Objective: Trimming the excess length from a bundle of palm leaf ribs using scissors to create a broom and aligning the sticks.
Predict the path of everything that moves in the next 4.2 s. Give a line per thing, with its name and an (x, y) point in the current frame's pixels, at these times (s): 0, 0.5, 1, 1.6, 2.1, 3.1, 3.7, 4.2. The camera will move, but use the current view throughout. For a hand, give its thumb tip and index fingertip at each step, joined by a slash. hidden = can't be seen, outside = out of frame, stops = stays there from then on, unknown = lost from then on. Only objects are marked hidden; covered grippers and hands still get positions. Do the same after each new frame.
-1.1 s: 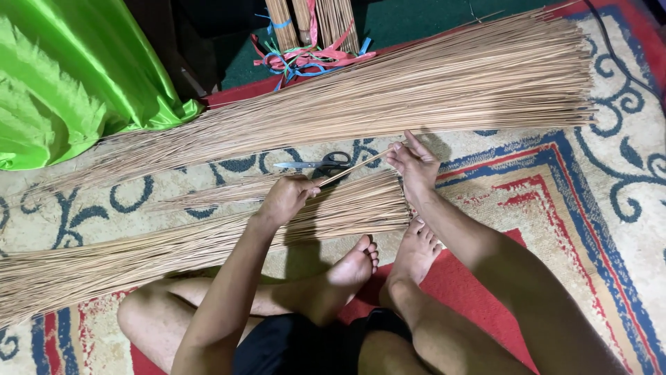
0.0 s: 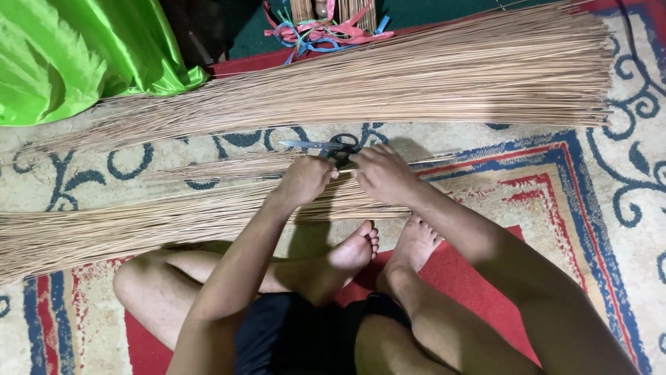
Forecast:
thin palm leaf rib strands: (343, 172) (339, 167) (349, 175) (395, 172) (413, 174) (414, 191) (405, 186) (393, 187)
left hand: (331, 176)/(329, 181) (301, 175)/(303, 175) (336, 177)/(338, 177) (319, 179)/(329, 179) (302, 179)/(305, 180) (310, 193)/(316, 188) (287, 172)/(287, 158) (284, 176)/(281, 163)
right hand: (358, 174)/(354, 161) (402, 168)/(394, 165) (364, 178)/(360, 175) (373, 182)/(370, 178) (411, 177)/(408, 179) (333, 195)/(328, 197) (329, 177)/(332, 187) (329, 177)/(331, 186)

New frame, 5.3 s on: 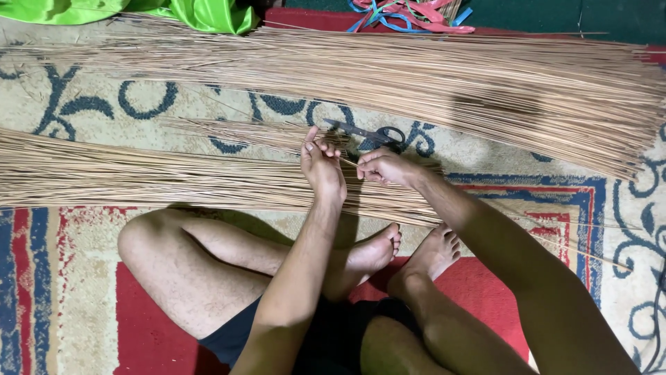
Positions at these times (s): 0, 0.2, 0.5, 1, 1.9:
thin palm leaf rib strands: (427, 194) (425, 196) (421, 199) (399, 194) (393, 196)
black-handled scissors: (370, 134) (370, 134) (373, 134) (372, 128) (333, 128)
left hand: (306, 144)/(313, 127) (305, 144)/(315, 133) (304, 147)/(314, 137) (312, 150)/(321, 143) (324, 152)/(334, 145)
right hand: (362, 167)/(360, 177) (370, 152)/(362, 159) (398, 151)/(400, 138) (405, 151)/(406, 136) (364, 136)/(376, 122)

